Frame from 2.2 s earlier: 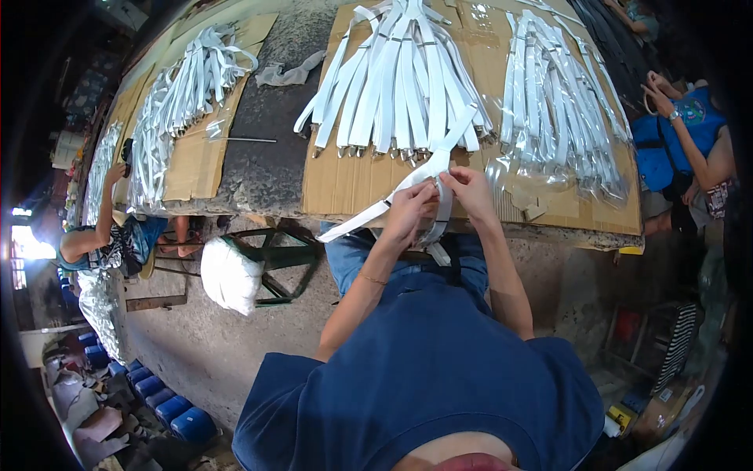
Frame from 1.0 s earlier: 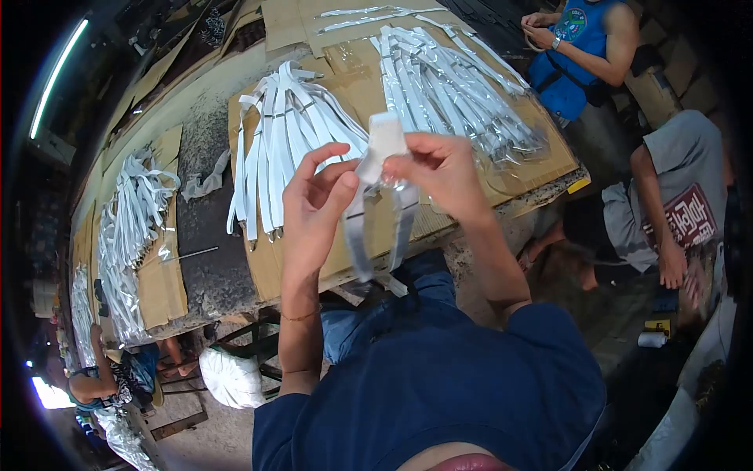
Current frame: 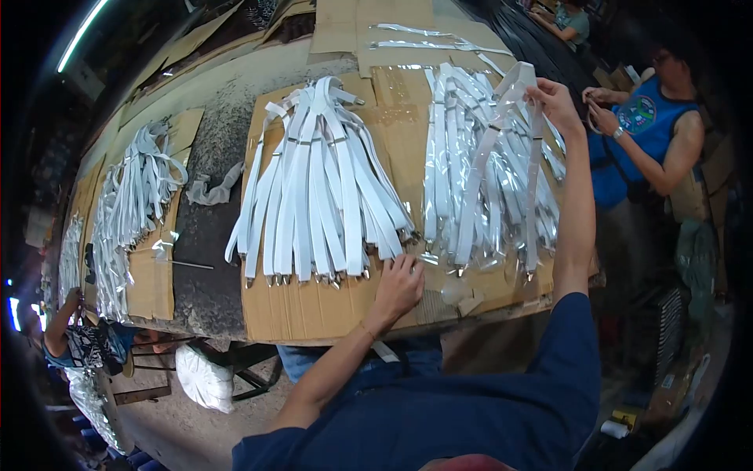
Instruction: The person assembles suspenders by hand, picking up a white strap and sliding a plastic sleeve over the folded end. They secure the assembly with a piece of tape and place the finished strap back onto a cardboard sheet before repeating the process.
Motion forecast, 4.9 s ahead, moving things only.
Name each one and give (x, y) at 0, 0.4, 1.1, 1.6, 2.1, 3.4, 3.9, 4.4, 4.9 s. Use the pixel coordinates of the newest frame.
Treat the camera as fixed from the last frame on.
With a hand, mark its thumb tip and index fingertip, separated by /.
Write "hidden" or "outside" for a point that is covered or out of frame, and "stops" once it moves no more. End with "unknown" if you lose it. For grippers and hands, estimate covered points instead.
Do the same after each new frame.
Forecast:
white suspenders: (508, 112) (480, 113) (465, 134) (465, 134) (465, 134) hidden hidden hidden hidden
clear plastic sleeve: hidden hidden hidden (154, 341) (167, 340) (234, 403) (263, 374) (305, 414) (303, 361)
left hand: (421, 274)/(418, 267) (421, 272)/(419, 263) (415, 287)/(411, 272) (170, 326)/(170, 327) (165, 330)/(170, 332) (238, 410)/(188, 387) (269, 378)/(267, 374) (272, 433)/(283, 428) (289, 353)/(300, 359)
right hand: (529, 88)/(522, 84) (483, 72)/(480, 69) (311, 240)/(316, 233) (298, 255)/(304, 245) (197, 293)/(191, 278) (230, 387)/(228, 382) (209, 285)/(212, 276) (303, 394)/(292, 383) (352, 340)/(346, 330)

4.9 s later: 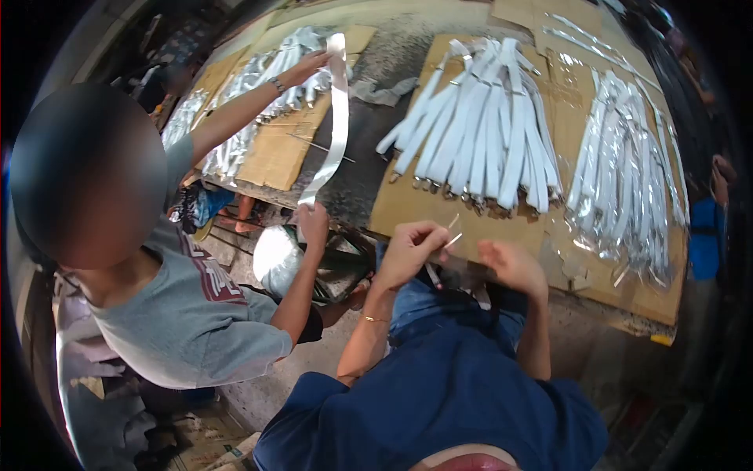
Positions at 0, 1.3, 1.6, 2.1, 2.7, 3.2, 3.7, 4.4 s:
white suspenders: hidden hidden hidden (495, 101) (489, 117) (485, 120) (483, 116) (471, 136)
clear plastic sleeve: (453, 245) (442, 258) (441, 258) (426, 268) (443, 257) (448, 249) (456, 234) (448, 242)
left hand: (444, 231)/(450, 243) (433, 238)/(439, 233) (428, 232)/(429, 226) (436, 236)/(434, 236) (460, 230)/(456, 220) (461, 230)/(457, 220) (461, 223)/(455, 207) (460, 219)/(451, 199)
right hand: (486, 258)/(483, 248) (449, 253)/(450, 249) (438, 247)/(440, 243) (459, 173)/(476, 181) (469, 204)/(469, 189) (463, 210)/(464, 197) (463, 186)/(462, 190) (466, 172)/(467, 179)

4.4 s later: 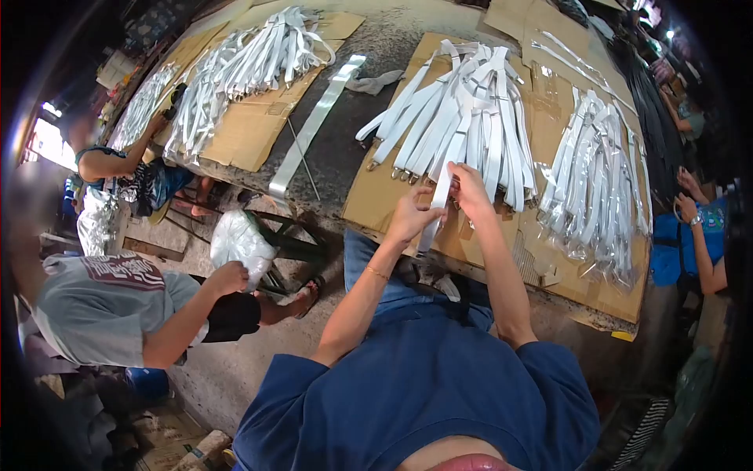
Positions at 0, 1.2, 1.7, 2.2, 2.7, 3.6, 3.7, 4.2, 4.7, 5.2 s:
white suspenders: (458, 132) (434, 151) (433, 145) (436, 153) (430, 153) (451, 124) (463, 103) (484, 101) (477, 100) (479, 98)
clear plastic sleeve: (428, 233) (432, 239) (424, 237) (423, 230) (419, 233) (427, 210) (426, 201) (440, 164) (445, 158) (445, 158)
left hand: (443, 211)/(434, 191) (442, 196)/(431, 179) (438, 194)/(425, 178) (434, 167)/(419, 154) (431, 162)/(415, 155) (458, 131)/(455, 125) (468, 106)/(467, 100) (495, 69)/(482, 47) (278, 221)/(280, 221) (280, 209)/(278, 211)
right hand: (451, 166)/(450, 173) (445, 157)/(444, 163) (434, 152)/(429, 150) (451, 161)/(441, 162) (440, 162)/(440, 160) (469, 183)/(477, 175) (482, 204)/(496, 193) (474, 225)/(489, 212) (463, 224)/(474, 212) (462, 227)/(474, 215)

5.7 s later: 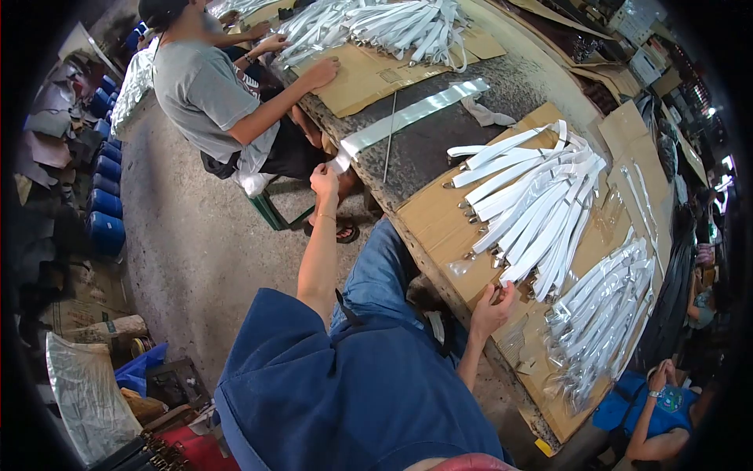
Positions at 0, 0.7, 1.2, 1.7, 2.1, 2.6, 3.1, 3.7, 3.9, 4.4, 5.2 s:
clear plastic sleeve: (400, 120) (391, 124) (350, 67) (496, 163) (482, 292) (467, 292) (461, 306) (464, 299) stops
left hand: (329, 165)/(325, 165) (318, 150)/(319, 154) (340, 8)/(346, 12) (516, 104)/(515, 105) (544, 272)/(543, 279) (506, 262)/(506, 262) (468, 293)/(468, 297) (479, 277)/(479, 284) (474, 281)/(472, 285) (471, 283)/(467, 281) (484, 284)/(482, 280)
right hand: (494, 287)/(509, 283) (495, 287)/(510, 283) (496, 289)/(510, 284) (504, 289)/(520, 289) (486, 297)/(482, 294) (477, 299)/(475, 301) (472, 302)/(471, 300) (481, 292)/(479, 291) (474, 293)/(472, 295) (466, 292)/(470, 288) (512, 279)/(515, 280)

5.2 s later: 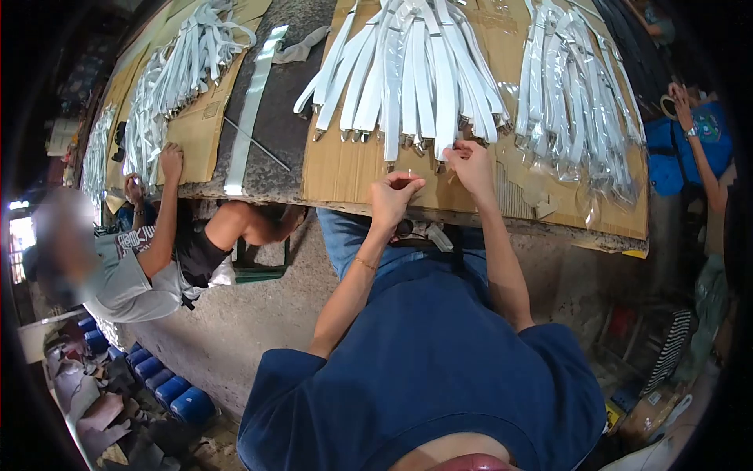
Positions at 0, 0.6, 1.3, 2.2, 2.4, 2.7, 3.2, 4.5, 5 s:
white suspenders: (419, 35) (422, 36) (419, 36) (421, 28) (421, 31) (418, 37) (416, 49) (429, 51) (425, 56)
clear plastic sleeve: (412, 214) (416, 202) (420, 198) (433, 188) (432, 187) (431, 188) (431, 176) (444, 156) (441, 162)
left hand: (421, 181)/(418, 179) (425, 175)/(419, 173) (424, 171)/(419, 169) (430, 155)/(437, 153) (433, 148)/(440, 146) (430, 140)/(436, 141) (433, 127)/(437, 129) (427, 51)/(430, 55) (443, 76)/(448, 80)
right hand: (446, 149)/(454, 145) (446, 152)/(449, 148) (445, 147)/(446, 145) (439, 146)/(438, 142) (439, 145)/(439, 146) (433, 127)/(437, 135) (437, 86)/(446, 94) (441, 52)/(442, 56) (430, 47)/(434, 53)

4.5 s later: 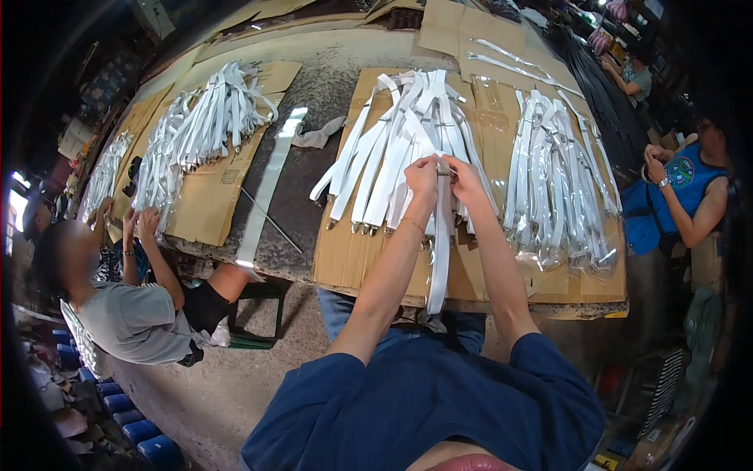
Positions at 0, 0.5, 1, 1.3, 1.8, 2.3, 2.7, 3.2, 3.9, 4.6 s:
white suspenders: (433, 153) (429, 157) (431, 157) (431, 156) (428, 154) (427, 154) (430, 149) (428, 157) (430, 167) (435, 174)
clear plastic sleeve: hidden hidden (400, 234) (400, 232) (400, 240) (401, 247) (401, 248) (406, 255) (424, 269) (428, 275)
clear plastic sleeve: (441, 250) (438, 256) (446, 255) (445, 255) (446, 254) (446, 248) (448, 247) (448, 252) (445, 265) (450, 271)
left hand: (432, 155)/(434, 158) (445, 179)/(448, 182) (450, 159)/(452, 165) (446, 154)/(449, 164) (431, 145)/(439, 156) (420, 145)/(420, 144) (427, 136)/(422, 134) (417, 136)/(412, 141) (424, 148)/(419, 148) (436, 154)/(430, 154)
right hand: (444, 157)/(444, 160) (435, 150)/(437, 155) (437, 140)/(437, 146) (441, 141)/(440, 147) (438, 152)/(434, 151) (436, 156)/(434, 153) (436, 141)/(433, 144) (437, 141)/(434, 143) (444, 156)/(439, 151) (437, 159)/(436, 155)

